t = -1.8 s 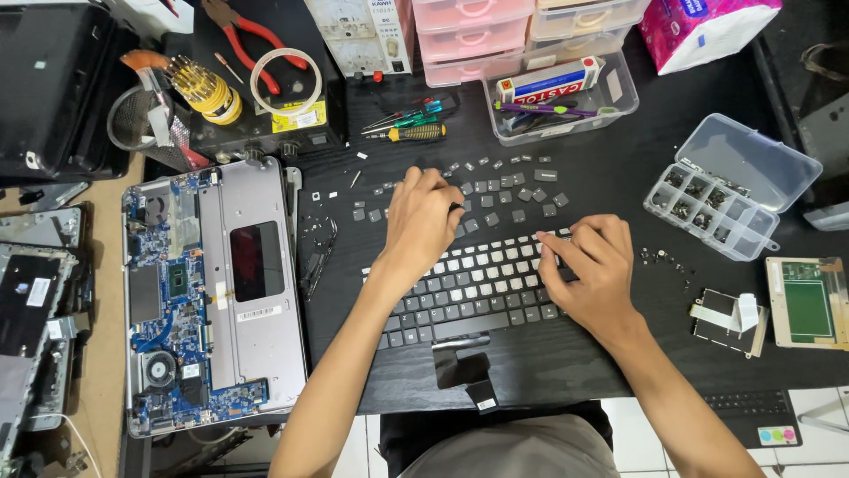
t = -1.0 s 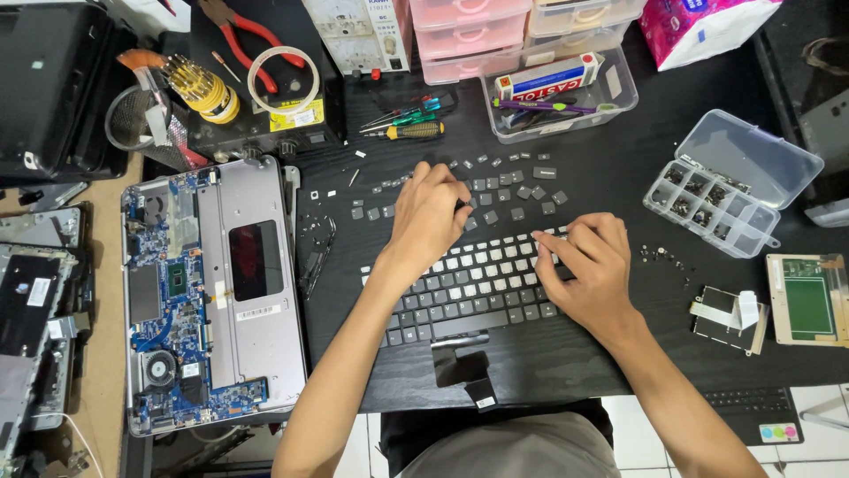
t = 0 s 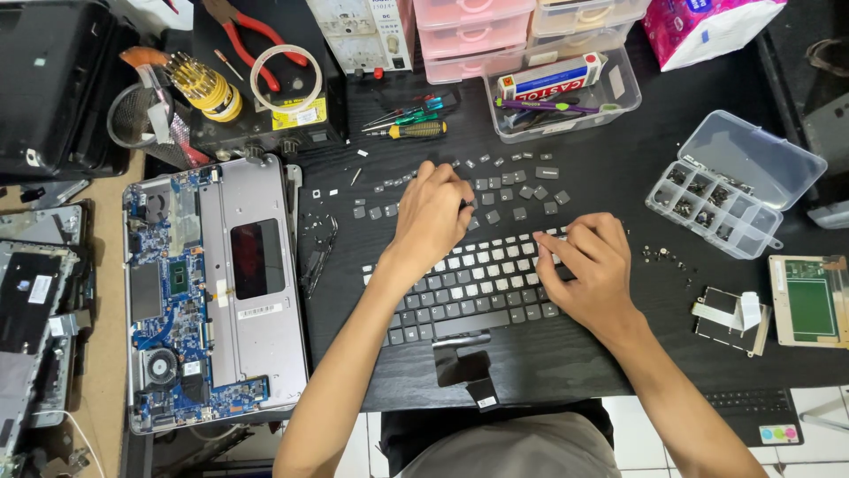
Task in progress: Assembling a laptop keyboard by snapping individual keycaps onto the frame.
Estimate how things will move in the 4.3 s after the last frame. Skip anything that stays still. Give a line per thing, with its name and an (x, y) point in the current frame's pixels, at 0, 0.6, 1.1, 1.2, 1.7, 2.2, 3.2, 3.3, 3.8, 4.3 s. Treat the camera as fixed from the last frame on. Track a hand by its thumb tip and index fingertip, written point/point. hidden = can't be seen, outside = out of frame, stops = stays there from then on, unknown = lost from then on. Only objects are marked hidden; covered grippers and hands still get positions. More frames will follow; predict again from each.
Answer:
small gray keycap: (472, 203) (471, 202) hidden hidden hidden (478, 272) stops
left hand: (466, 213)/(468, 204) (465, 211)/(468, 201) (475, 259)/(482, 260) (470, 269)/(479, 272) (469, 269)/(471, 278) (470, 268)/(473, 274) (471, 281)/(472, 276) (470, 281)/(471, 276) (425, 279)/(441, 267) (435, 314)/(462, 279)
right hand: (550, 241)/(540, 239) (548, 240)/(539, 239) (538, 250)/(529, 250) (535, 252)/(525, 253) (525, 256)/(520, 258) (501, 281)/(497, 282) (496, 286)/(494, 286) (496, 286)/(494, 286) (496, 285)/(492, 282) (495, 282)/(487, 275)

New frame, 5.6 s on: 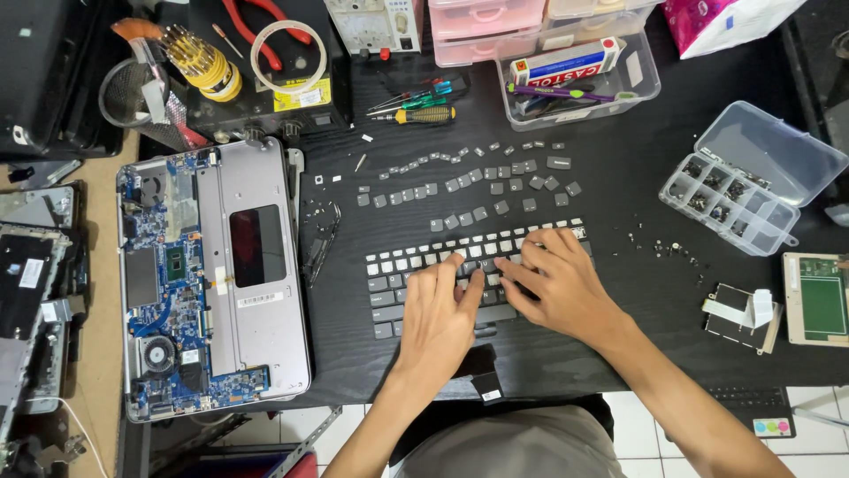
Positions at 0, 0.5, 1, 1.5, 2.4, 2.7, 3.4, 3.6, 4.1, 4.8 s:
small gray keycap: (487, 266) (484, 265) (486, 265) (481, 264) (473, 260) hidden hidden hidden (405, 229) (405, 229)
left hand: (456, 289)/(478, 279) (460, 285)/(479, 273) (482, 265)/(482, 263) (479, 269)/(479, 260) (471, 268)/(472, 258) (448, 251)/(454, 251) (366, 244)/(368, 256) (392, 234)/(395, 240) (475, 273)/(475, 265) (480, 271)/(482, 267)

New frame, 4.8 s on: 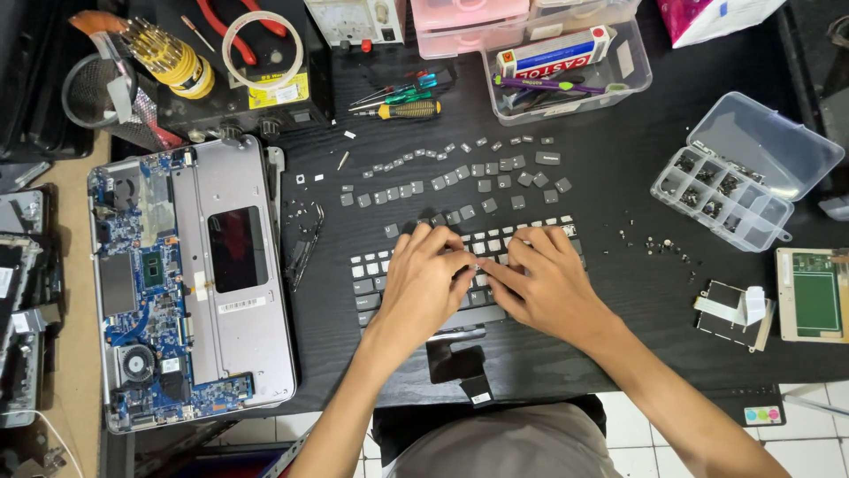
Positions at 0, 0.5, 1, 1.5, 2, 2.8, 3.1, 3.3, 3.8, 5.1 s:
left hand: (469, 272)/(471, 269) (468, 270)/(468, 268) (468, 271)/(470, 269) (465, 275)/(466, 262) (467, 273)/(466, 264) (467, 271)/(467, 267) (466, 271)/(468, 274) (439, 269)/(446, 270) (448, 280)/(466, 276) (445, 280)/(470, 278)

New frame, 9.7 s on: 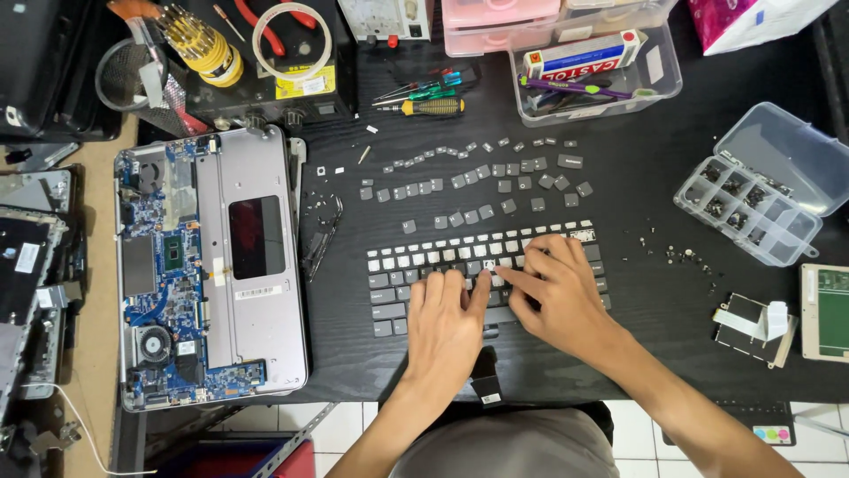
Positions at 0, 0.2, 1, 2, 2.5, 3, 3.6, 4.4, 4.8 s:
left hand: (465, 292)/(486, 278) (465, 293)/(487, 278) (470, 295)/(489, 276) (468, 296)/(485, 276) (464, 299)/(483, 267) (470, 290)/(484, 268) (469, 292)/(483, 270) (466, 290)/(482, 263) (477, 274)/(486, 264)

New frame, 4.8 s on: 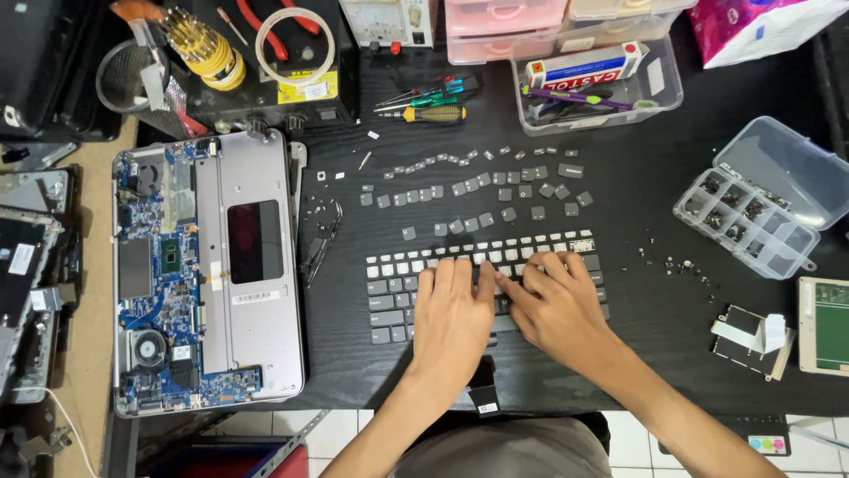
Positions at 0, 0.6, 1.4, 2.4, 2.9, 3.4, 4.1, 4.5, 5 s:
left hand: (477, 281)/(486, 271) (476, 284)/(488, 272) (463, 304)/(484, 272) (467, 298)/(485, 274) (472, 280)/(486, 270) (468, 279)/(485, 274) (468, 265)/(487, 256) (430, 281)/(438, 272) (443, 324)/(454, 304)
right hand: (516, 289)/(500, 283) (515, 289)/(502, 286) (518, 288)/(501, 275) (520, 285)/(498, 272) (523, 284)/(500, 280) (526, 284)/(499, 279) (524, 283)/(513, 281) (502, 276)/(502, 271) (493, 277)/(498, 268)

